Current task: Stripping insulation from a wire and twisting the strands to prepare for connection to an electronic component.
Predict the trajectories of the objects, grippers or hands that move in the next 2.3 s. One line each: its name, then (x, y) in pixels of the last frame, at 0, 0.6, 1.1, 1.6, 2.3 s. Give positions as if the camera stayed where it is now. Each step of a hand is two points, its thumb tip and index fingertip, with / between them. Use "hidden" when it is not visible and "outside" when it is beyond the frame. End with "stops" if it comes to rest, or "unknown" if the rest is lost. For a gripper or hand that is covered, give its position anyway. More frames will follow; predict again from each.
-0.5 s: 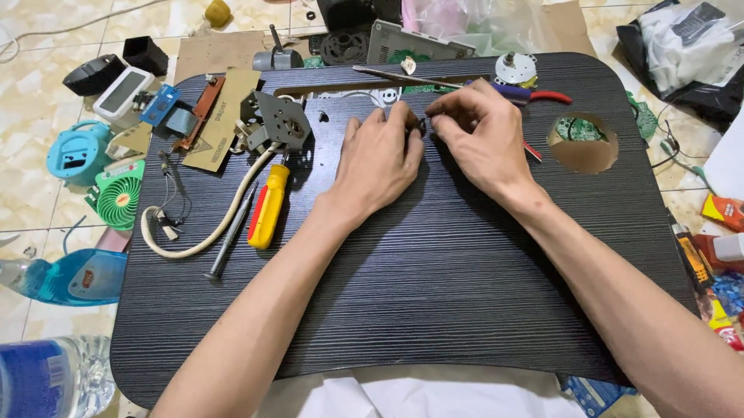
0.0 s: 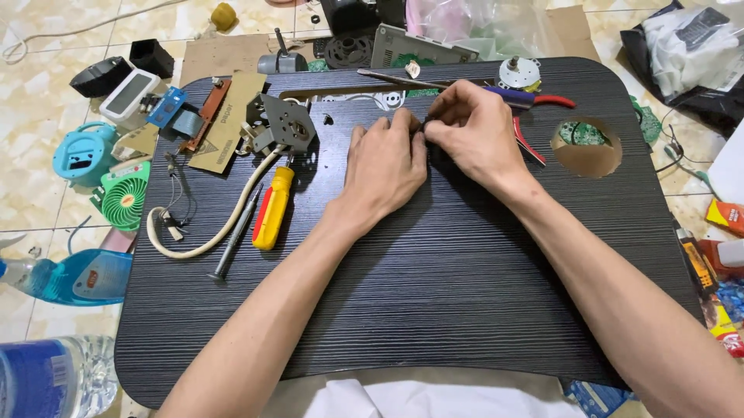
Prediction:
right hand: (434, 129)/(432, 117) (437, 117)/(447, 106) stops

